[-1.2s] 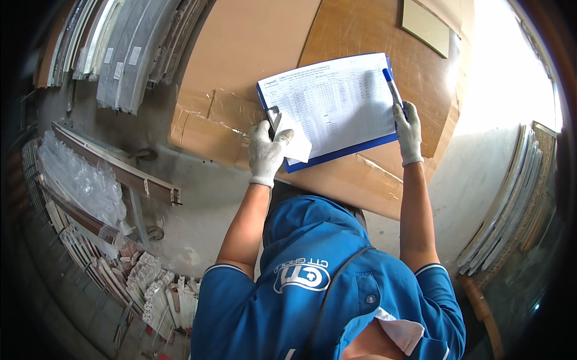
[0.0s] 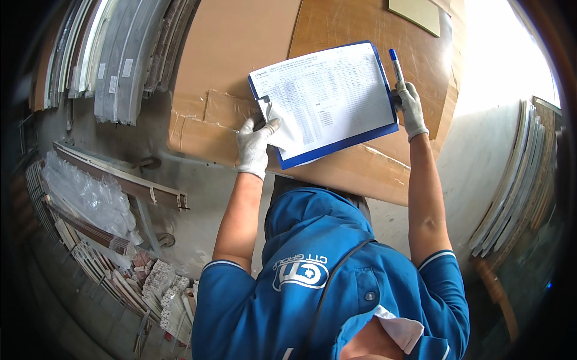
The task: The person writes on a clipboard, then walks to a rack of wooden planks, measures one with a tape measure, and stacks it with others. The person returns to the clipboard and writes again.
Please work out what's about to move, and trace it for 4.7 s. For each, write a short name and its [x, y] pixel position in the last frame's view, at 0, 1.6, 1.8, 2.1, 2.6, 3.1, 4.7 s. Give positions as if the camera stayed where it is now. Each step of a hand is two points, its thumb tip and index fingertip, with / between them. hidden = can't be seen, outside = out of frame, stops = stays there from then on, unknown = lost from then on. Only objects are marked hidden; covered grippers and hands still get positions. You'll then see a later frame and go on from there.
blue clipboard with printed sheets: [324, 103] [479, 189] [494, 169] [517, 126] [518, 67] hidden hidden
marker pen with blue cap: [398, 72] [486, 210] [504, 192] [518, 183] [539, 93] hidden hidden
left hand: [280, 120]/[273, 112] [465, 194]/[464, 189] [488, 168]/[486, 158] [512, 127]/[509, 114] [517, 72]/[511, 64] unknown
right hand: [400, 82]/[394, 86] [483, 219]/[490, 213] [505, 198]/[507, 194] [519, 188]/[519, 186] [539, 95]/[539, 94] [511, 74]/[511, 75] unknown

